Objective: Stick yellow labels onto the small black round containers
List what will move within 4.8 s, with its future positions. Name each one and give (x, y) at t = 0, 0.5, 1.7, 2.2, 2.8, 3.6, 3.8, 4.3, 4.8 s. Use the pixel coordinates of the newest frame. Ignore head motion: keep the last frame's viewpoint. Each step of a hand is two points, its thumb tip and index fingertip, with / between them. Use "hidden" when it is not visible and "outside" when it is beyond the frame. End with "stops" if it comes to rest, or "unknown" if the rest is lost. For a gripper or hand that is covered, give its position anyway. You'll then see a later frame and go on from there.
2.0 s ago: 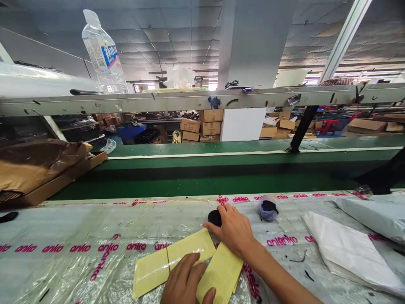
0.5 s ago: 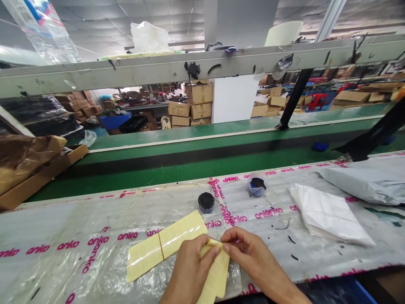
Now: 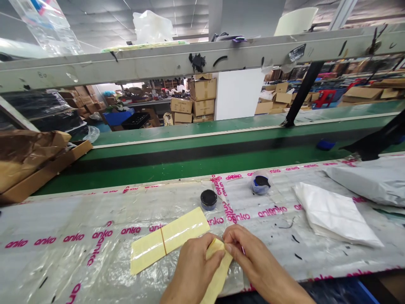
yellow label sheet: (217, 272) (214, 276) (197, 248) stops
left hand: (222, 249)/(224, 252) (216, 253)/(220, 254) (210, 212)/(202, 187) (211, 210)/(205, 189) (211, 210)/(205, 196) (212, 207)/(210, 192) stops
right hand: (229, 242)/(230, 253) (226, 247)/(225, 256) (221, 193)/(222, 202) (211, 190)/(216, 202) (208, 193)/(214, 204) (207, 194)/(213, 203) stops

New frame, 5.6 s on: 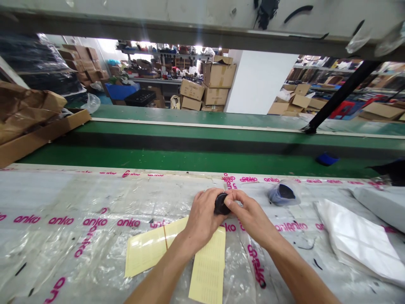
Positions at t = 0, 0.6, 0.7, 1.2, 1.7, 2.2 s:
right hand: (228, 198)/(228, 205) (228, 198)/(229, 207) (228, 199)/(229, 206) (226, 199)/(225, 203) (224, 196)/(225, 192) (223, 196)/(223, 194)

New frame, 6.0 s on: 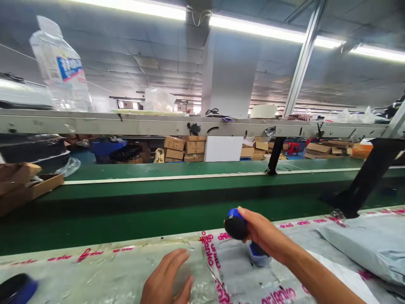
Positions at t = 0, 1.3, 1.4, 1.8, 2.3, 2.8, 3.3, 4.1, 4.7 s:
small black and blue round container: (236, 225) (187, 289) (187, 289) (187, 289) (187, 289) (187, 289) (187, 289) (190, 280) (190, 278)
left hand: (188, 276)/(190, 256) outside outside outside outside outside outside (195, 293)/(200, 272) (190, 291)/(191, 281)
right hand: (238, 207)/(232, 220) outside outside outside outside outside outside (206, 272)/(204, 266) (209, 269)/(206, 263)

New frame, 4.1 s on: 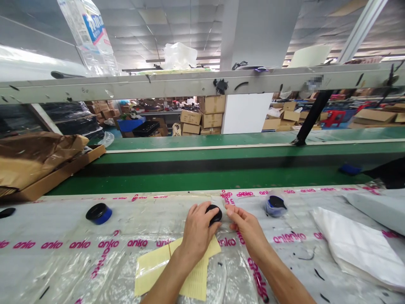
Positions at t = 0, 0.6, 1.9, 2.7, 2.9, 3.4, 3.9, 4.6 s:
left hand: (217, 223)/(221, 211) (214, 221)/(215, 215) (188, 195)/(187, 195) (216, 223)/(207, 197) (219, 228)/(211, 201) (216, 229)/(212, 202) (214, 223)/(211, 194) (215, 223)/(210, 193)
right hand: (227, 209)/(224, 208) (229, 208)/(226, 206) (231, 208)/(228, 209) (226, 206)/(231, 199) (229, 204)/(234, 199) (225, 209)/(218, 204) (222, 212)/(219, 218) (221, 213)/(218, 218)

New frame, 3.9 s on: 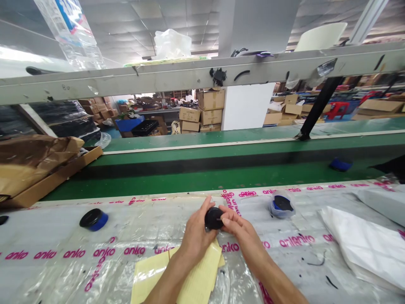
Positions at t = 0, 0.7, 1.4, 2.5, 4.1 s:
left hand: (215, 228)/(211, 196) (216, 228)/(210, 196) (216, 229)/(211, 195) (218, 230)/(210, 196) (209, 211)/(208, 196)
right hand: (224, 217)/(221, 223) (222, 217)/(220, 222) (223, 218)/(219, 220) (224, 219)/(218, 218) (221, 216)/(217, 206)

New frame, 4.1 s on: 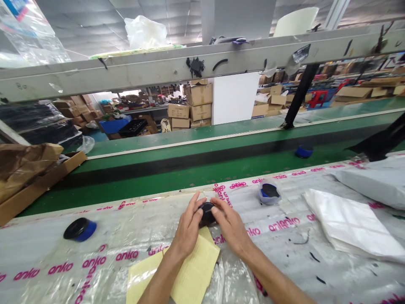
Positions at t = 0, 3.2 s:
small black and blue round container: (207, 214) (248, 195)
left hand: (200, 207)/(198, 192) (323, 276)/(322, 267)
right hand: (212, 210)/(208, 201) (373, 228)/(355, 229)

